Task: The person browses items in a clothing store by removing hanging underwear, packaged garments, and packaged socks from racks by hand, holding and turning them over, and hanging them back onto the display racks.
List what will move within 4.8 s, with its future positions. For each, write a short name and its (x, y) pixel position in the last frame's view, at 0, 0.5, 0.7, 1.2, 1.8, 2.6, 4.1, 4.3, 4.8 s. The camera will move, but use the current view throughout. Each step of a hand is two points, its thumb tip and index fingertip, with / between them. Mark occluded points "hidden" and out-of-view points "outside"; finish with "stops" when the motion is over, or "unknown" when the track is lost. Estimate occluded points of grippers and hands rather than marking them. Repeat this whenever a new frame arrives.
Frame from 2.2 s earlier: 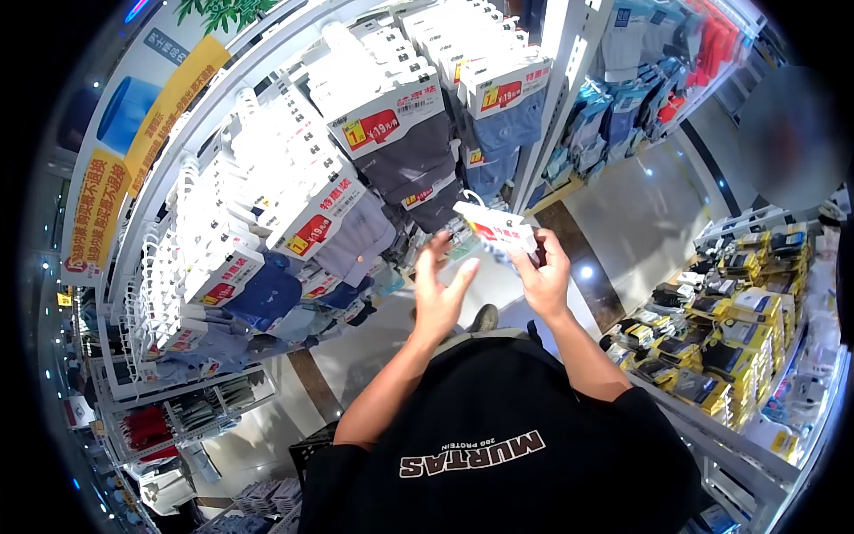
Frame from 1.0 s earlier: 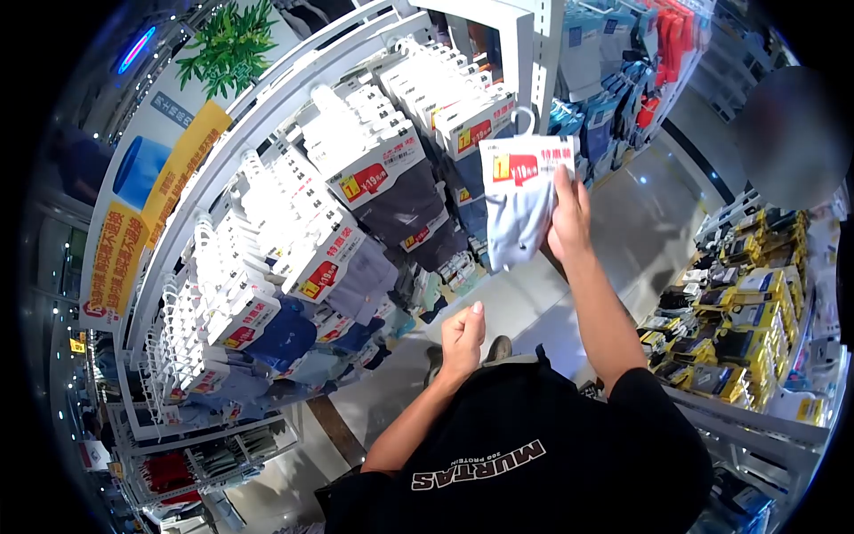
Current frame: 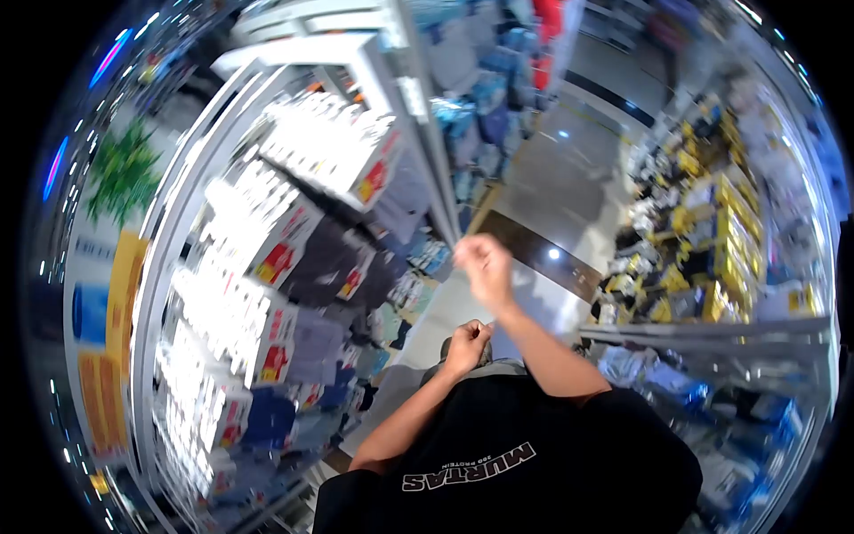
left hand: (490, 325)/(485, 340) (538, 393)/(528, 390) (518, 408)/(511, 406) (484, 425)/(479, 420) (468, 531)/(465, 526) outside outside outside outside
right hand: (457, 251)/(457, 249) (407, 381)/(394, 359) (452, 382)/(454, 372) (487, 500)/(489, 500) outside outside outside outside outside

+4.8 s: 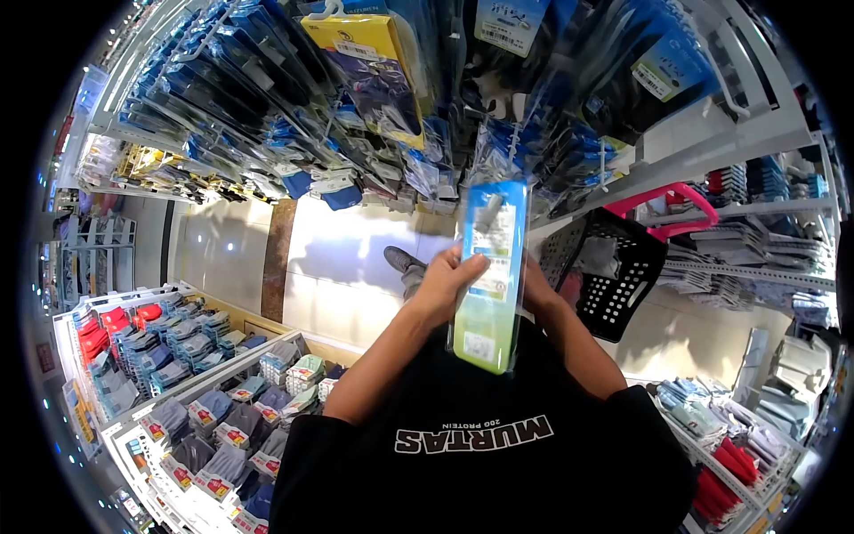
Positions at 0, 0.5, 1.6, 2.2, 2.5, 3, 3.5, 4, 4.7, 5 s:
black socks in a blue pack: (490, 272) (504, 235) (650, 105) stops
black socks in a blue pack: hidden hidden (582, 181) (582, 181) (557, 197) (567, 247) (506, 267) (435, 260) (490, 259) (521, 257)
left hand: (479, 253)/(491, 255) (467, 270)/(478, 270) (479, 289)/(479, 285) (482, 286)/(481, 278) (482, 292)/(481, 287) (494, 290)/(492, 283) (513, 287)/(507, 274) (471, 287)/(463, 268) (499, 271)/(459, 219) (511, 274)/(477, 230)
right hand: (501, 244)/(478, 245) (524, 230)/(520, 214) (630, 152)/(650, 143) (595, 190)/(619, 172) (593, 187)/(608, 176) (618, 223)/(616, 216) (569, 216)/(561, 208) (497, 233)/(491, 215) (497, 221)/(476, 215) (499, 235)/(475, 234)

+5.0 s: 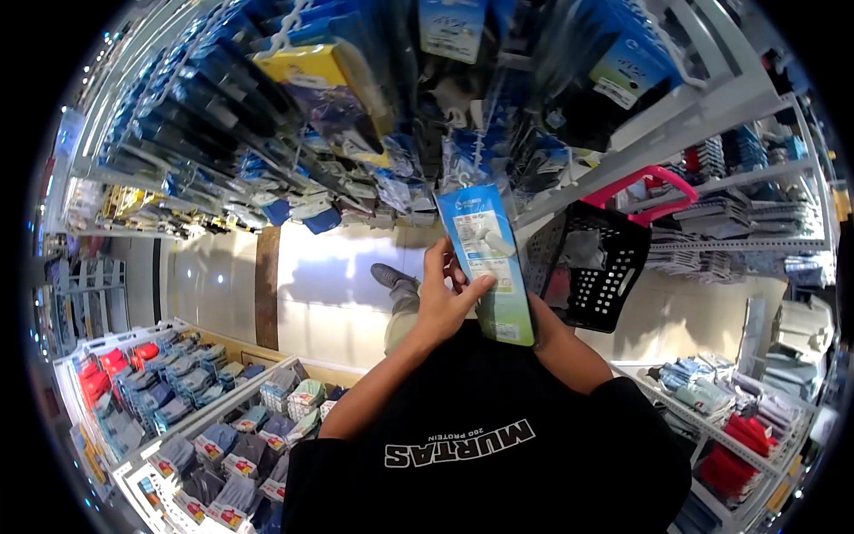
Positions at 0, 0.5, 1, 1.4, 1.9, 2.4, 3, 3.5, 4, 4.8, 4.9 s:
black socks in a blue pack: (488, 263) (584, 230) (565, 202) (545, 182) stops
gray socks in a blue pack: hidden (469, 187) (469, 187) (469, 187) (469, 187) (473, 255) (469, 233) (497, 237) (499, 226) (467, 191) (467, 191)
left hand: (487, 280)/(450, 241) (468, 296)/(463, 279) (467, 299)/(462, 287) (462, 298)/(458, 290) (460, 299)/(457, 291) (452, 282)/(448, 264) (475, 294)/(465, 257) (491, 305)/(488, 272) (464, 285)/(458, 274) (463, 293)/(461, 287) (459, 292)/(458, 287)
right hand: (472, 243)/(449, 244) (589, 233)/(589, 242) (578, 202)/(578, 210) (550, 213)/(568, 213) (486, 197)/(492, 191) (505, 223)/(501, 226) (496, 234)/(481, 216) (498, 233)/(463, 229) (513, 232)/(519, 230) (501, 198)/(509, 189) (503, 194)/(516, 178)

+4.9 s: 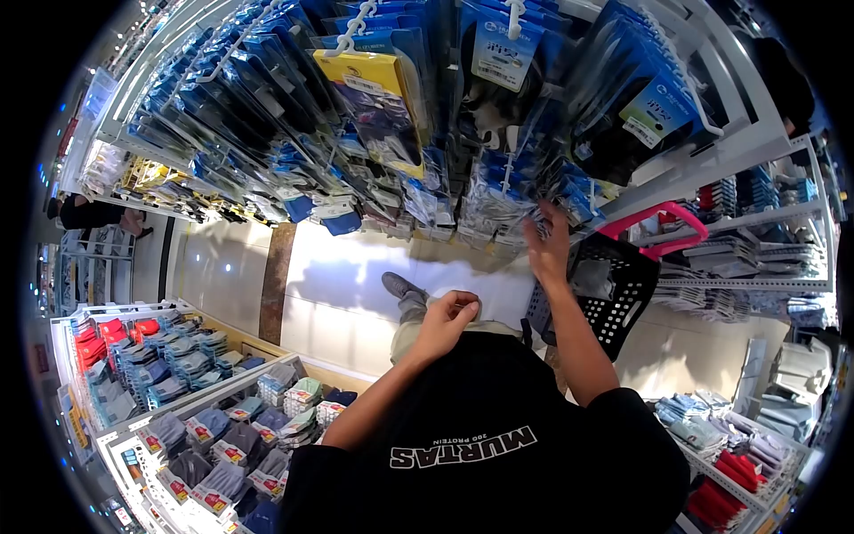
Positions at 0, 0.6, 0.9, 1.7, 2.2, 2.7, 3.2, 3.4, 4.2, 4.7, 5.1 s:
black socks in a blue pack: (498, 80) (483, 75) (495, 87) (493, 177) (470, 249) (518, 273) (552, 148) (536, 91) (497, 75) stops
navy socks in a yellow pack: (376, 111) (376, 111) (376, 111) (376, 111) (376, 111) (376, 111) (376, 111) (376, 111) (379, 108) (391, 163) (336, 261)
left hand: (476, 306)/(475, 301) (476, 304)/(475, 298) (477, 300)/(475, 294) (454, 285)/(463, 256) (467, 299)/(465, 291) (515, 327)/(520, 294) (469, 299)/(468, 291) (463, 301)/(463, 295) (429, 298)/(429, 292) (347, 283)/(358, 281) (316, 298)/(348, 293)
right hand: (526, 217)/(540, 203) (500, 114)/(511, 100) (528, 117)/(533, 105) (547, 190)/(544, 165) (508, 252)/(503, 226) (519, 243)/(475, 239) (587, 142)/(588, 140) (570, 82)/(576, 80) (405, 145)/(424, 111) (391, 167)/(389, 156) (335, 244)/(337, 228)

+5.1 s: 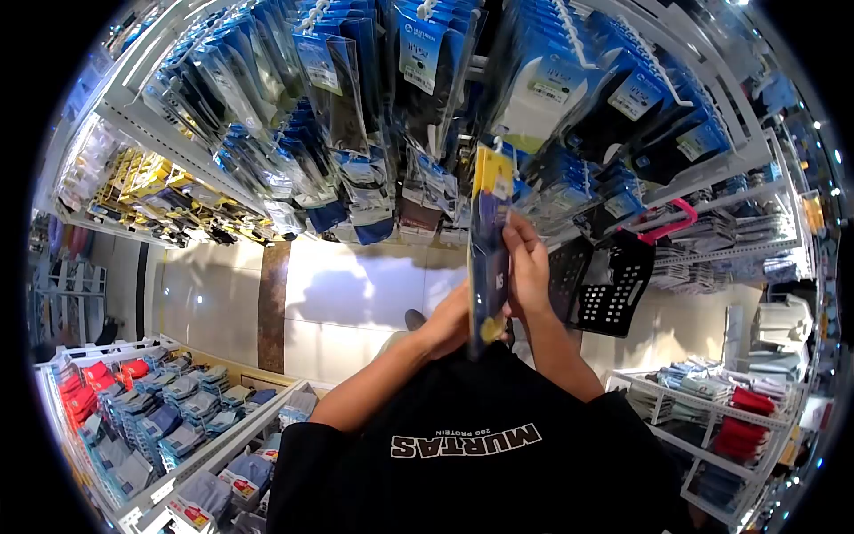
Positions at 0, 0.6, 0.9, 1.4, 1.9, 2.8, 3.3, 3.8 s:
navy socks in a yellow pack: (488, 250) (467, 272) (451, 244) (556, 176) (552, 106) (544, 110) stops
black socks in a blue pack: hidden hidden hidden (491, 195) (491, 195) (496, 201) (469, 267) (463, 267)
left hand: (485, 286)/(503, 280) (459, 300)/(471, 296) (425, 269)/(457, 278) (449, 281)/(453, 279) (431, 290)/(435, 289) (429, 299)/(433, 299) (441, 285)/(448, 276) (455, 302)/(459, 276)
right hand: (506, 229)/(498, 215) (457, 252)/(431, 252) (460, 233)/(455, 223) (566, 172)/(565, 166) (555, 109)/(563, 113) (516, 200)/(522, 197) (508, 229)/(500, 224) (476, 249)/(450, 246)

